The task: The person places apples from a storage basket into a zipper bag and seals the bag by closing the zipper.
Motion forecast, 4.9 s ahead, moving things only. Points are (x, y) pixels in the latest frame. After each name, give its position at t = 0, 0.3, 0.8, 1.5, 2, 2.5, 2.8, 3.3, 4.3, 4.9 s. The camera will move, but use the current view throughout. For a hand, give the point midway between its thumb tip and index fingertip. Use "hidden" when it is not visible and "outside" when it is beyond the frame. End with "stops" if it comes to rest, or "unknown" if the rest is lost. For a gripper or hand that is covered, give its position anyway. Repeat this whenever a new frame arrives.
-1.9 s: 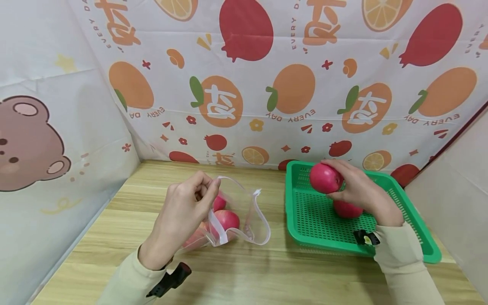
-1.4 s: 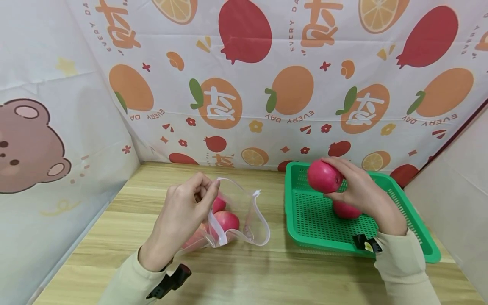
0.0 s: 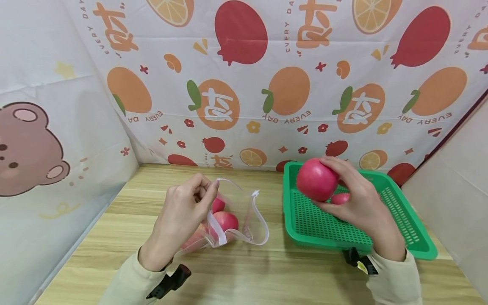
smooth red apple: (317, 180) (314, 183) (303, 188) (267, 200) (254, 205) (245, 210) (241, 212) (235, 216) (227, 222) (227, 222)
right hand: (306, 185) (302, 188) (293, 193) (256, 207) (243, 212) (232, 218) (226, 221) (219, 223) (225, 219) (255, 198)

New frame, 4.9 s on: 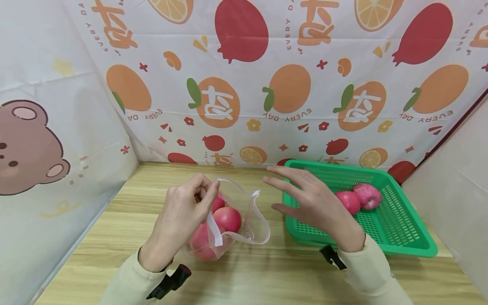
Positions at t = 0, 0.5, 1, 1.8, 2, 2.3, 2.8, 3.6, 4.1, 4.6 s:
right hand: (256, 197) (274, 183) (288, 172) (304, 168) (308, 166) (313, 165) (314, 171) (314, 185) (315, 190) (318, 196)

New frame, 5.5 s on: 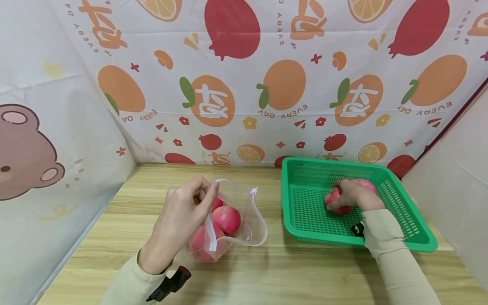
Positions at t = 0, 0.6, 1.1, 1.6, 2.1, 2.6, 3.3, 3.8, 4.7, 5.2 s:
red and yellow apple with stem: (339, 201) (336, 200) (330, 196) (325, 183) (321, 177) (317, 174) (312, 170) (311, 166) (307, 163) (301, 167)
right hand: (319, 198) (315, 198) (311, 193) (308, 183) (304, 177) (300, 175) (296, 171) (295, 168) (291, 165) (285, 170)

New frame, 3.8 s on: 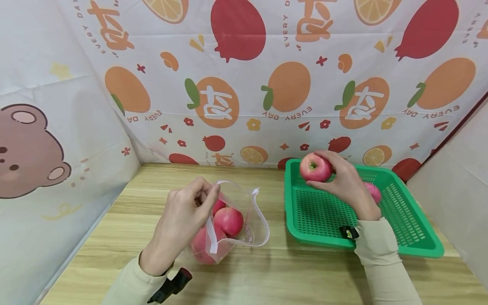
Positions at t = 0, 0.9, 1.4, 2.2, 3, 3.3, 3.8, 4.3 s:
red and yellow apple with stem: (316, 169) (312, 165) (306, 168) (294, 181) (275, 197) (267, 203) (251, 213) (239, 222)
right hand: (299, 170) (296, 167) (289, 172) (277, 186) (258, 204) (250, 211) (232, 223) (220, 232)

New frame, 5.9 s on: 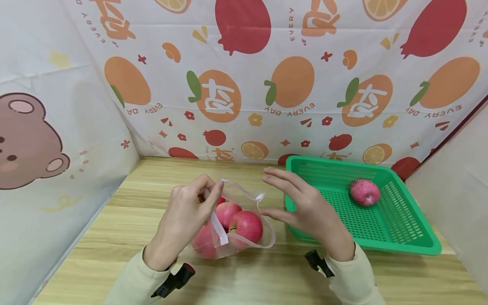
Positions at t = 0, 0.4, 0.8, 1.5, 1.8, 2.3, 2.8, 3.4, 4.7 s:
right hand: (248, 199) (261, 188) (287, 163) (310, 153) (319, 153) (329, 155) (336, 161) (340, 167) (342, 185)

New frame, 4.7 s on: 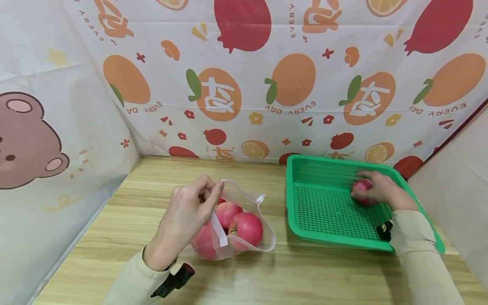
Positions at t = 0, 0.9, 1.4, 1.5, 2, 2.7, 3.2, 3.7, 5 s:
mottled pink apple: (364, 191) (357, 193) (351, 193) (349, 192) (339, 185) (331, 178) (323, 172) (317, 167) (317, 151)
right hand: (343, 184) (338, 193) (332, 192) (331, 191) (321, 185) (313, 181) (306, 175) (299, 170) (301, 160)

